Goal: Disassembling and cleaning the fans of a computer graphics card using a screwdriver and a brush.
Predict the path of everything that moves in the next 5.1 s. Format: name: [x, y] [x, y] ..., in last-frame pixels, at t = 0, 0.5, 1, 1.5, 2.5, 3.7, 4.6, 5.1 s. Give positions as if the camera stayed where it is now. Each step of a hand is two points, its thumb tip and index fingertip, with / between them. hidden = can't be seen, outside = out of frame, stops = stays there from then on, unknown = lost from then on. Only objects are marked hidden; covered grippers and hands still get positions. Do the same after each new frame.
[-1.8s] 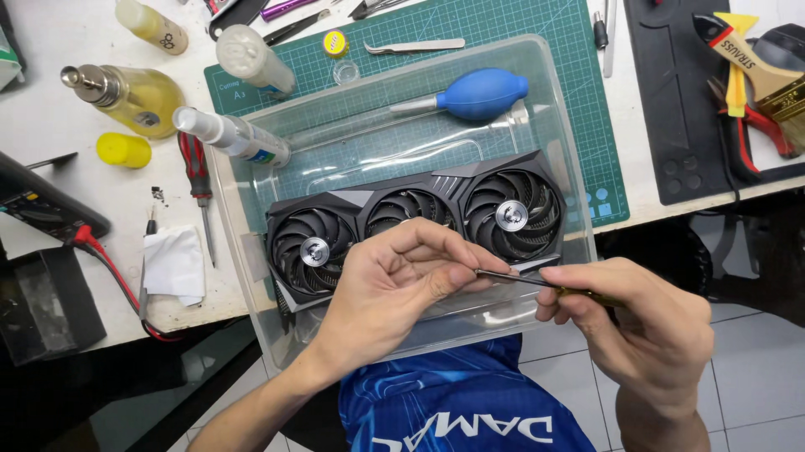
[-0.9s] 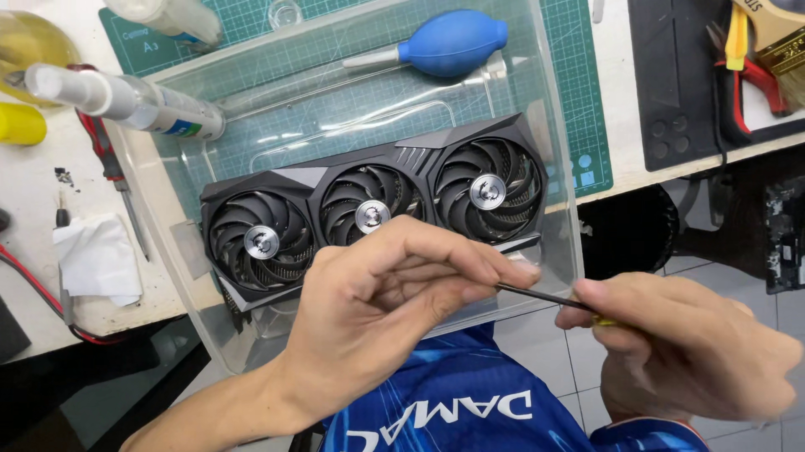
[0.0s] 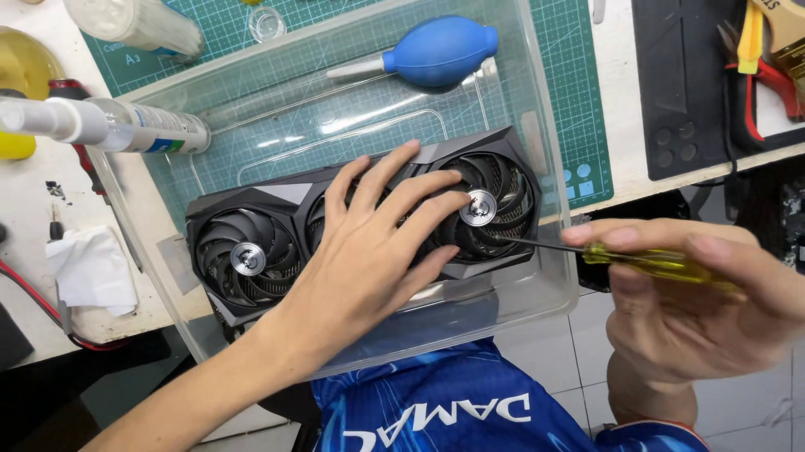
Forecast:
yellow-handled screwdriver: [601, 255] [488, 245] [467, 239] [459, 248] hidden hidden [613, 308] [613, 298]
left hand: [452, 247]/[461, 200] [437, 234]/[460, 193] [434, 237]/[456, 200] [454, 250]/[466, 215] [444, 234]/[458, 236] [247, 121]/[253, 142] [457, 318]/[460, 297] [476, 310]/[479, 289]
right hand: [629, 261]/[699, 243] [499, 252]/[493, 232] [482, 246]/[466, 226] [478, 295]/[471, 236] [600, 277]/[460, 236] [495, 270]/[511, 284] [598, 322]/[593, 269] [601, 306]/[596, 257]

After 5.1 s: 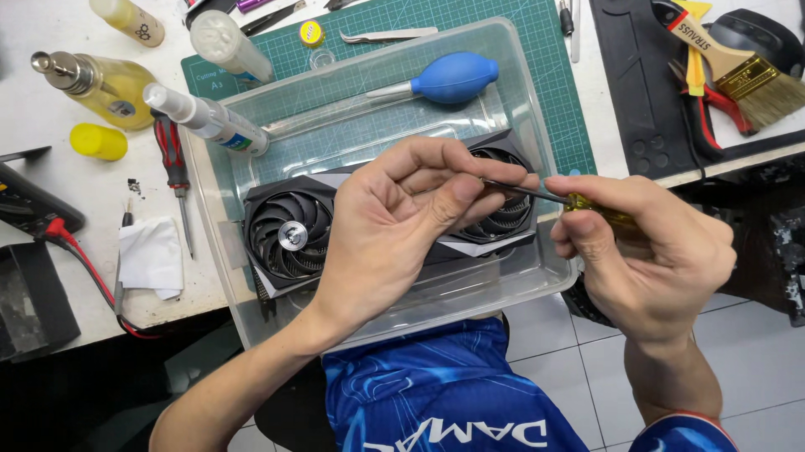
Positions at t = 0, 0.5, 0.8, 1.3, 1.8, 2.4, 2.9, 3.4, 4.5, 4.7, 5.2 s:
yellow-handled screwdriver: [577, 202] [579, 202] [599, 182] [607, 187] [605, 212] [600, 219] [636, 175] [519, 173] hidden hidden [499, 175]
left hand: [476, 182]/[477, 173] [475, 181]/[481, 167] [492, 192]/[497, 173] [482, 186]/[501, 174] [484, 195]/[507, 185] [487, 195]/[502, 184] [469, 198]/[476, 156] [461, 191]/[466, 153] [459, 194]/[464, 160] [461, 194]/[468, 158] [494, 181]/[492, 164]
right hand: [568, 204]/[564, 178] [602, 212]/[621, 187] [625, 176]/[689, 178] [637, 186]/[699, 188] [635, 213]/[704, 229] [619, 226]/[679, 223] [675, 174]/[715, 155] [541, 168]/[522, 149] [527, 168]/[471, 145] [565, 187]/[496, 164] [469, 205]/[552, 176]

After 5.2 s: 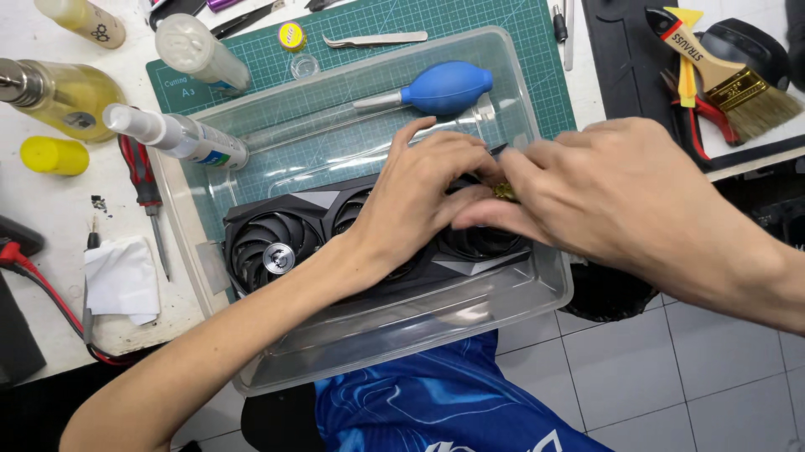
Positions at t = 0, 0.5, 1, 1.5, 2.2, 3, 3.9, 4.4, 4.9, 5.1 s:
yellow-handled screwdriver: [503, 192] [508, 187] hidden hidden hidden hidden hidden [673, 176] [609, 138] [605, 136]
left hand: [497, 198]/[495, 180] [498, 197]/[495, 185] [488, 195]/[497, 182] [482, 181]/[494, 176] [484, 186]/[493, 177] [481, 196]/[488, 192] [491, 203]/[501, 194] [465, 237]/[471, 207] [458, 214]/[481, 179] [485, 276]/[473, 168]
right hand: [471, 224]/[559, 194] [480, 224]/[580, 198] [505, 219]/[546, 195] [521, 173]/[517, 176] [532, 184]/[528, 186] [530, 178]/[547, 205] [545, 176]/[553, 190] [648, 179]/[648, 174] [585, 140]/[600, 130] [584, 136]/[597, 130]

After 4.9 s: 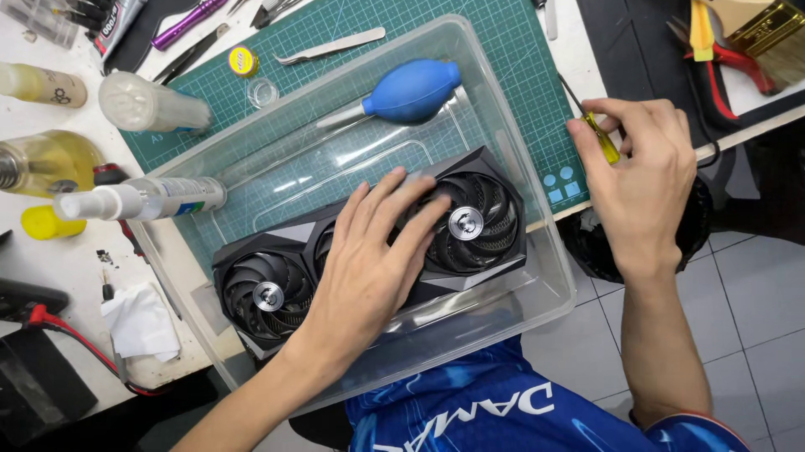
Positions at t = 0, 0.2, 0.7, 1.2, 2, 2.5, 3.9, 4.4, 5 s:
yellow-handled screwdriver: [591, 122] [585, 122] [582, 122] [568, 139] [538, 178] stops
wooden-handled paintbrush: [747, 15] [747, 15] [747, 15] [747, 15] [781, 2] [539, 319] [628, 266] [550, 271] [521, 225]
left hand: [428, 234]/[443, 197] [469, 291]/[435, 184] [471, 292]/[443, 192] [471, 287]/[450, 195] [438, 263]/[446, 226] [439, 265]/[439, 228] [423, 251]/[442, 224] [424, 248]/[440, 221] [415, 250]/[419, 220]
right hand: [571, 120]/[588, 106] [568, 116]/[583, 107] [569, 116]/[585, 106] [562, 79]/[563, 59] [782, 30]/outside [553, 355]/[514, 307] [572, 253]/[606, 253] [538, 284]/[534, 254] [499, 243]/[496, 206]

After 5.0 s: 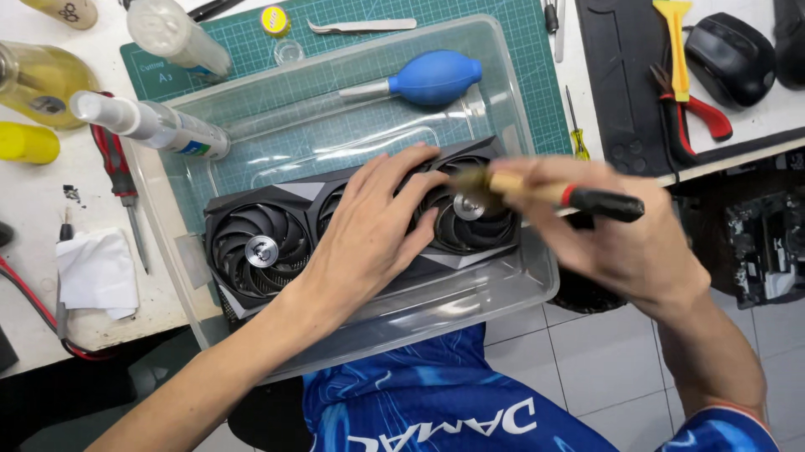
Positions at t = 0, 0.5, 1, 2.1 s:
wooden-handled paintbrush: [541, 191] [495, 215] [470, 159] [526, 163]
left hand: [433, 210]/[444, 178] [424, 214]/[440, 182] [423, 209]/[435, 186] [432, 209]/[439, 193]
right hand: [517, 207]/[524, 167] [503, 226]/[484, 207] [476, 188]/[481, 157] [512, 187]/[516, 139]

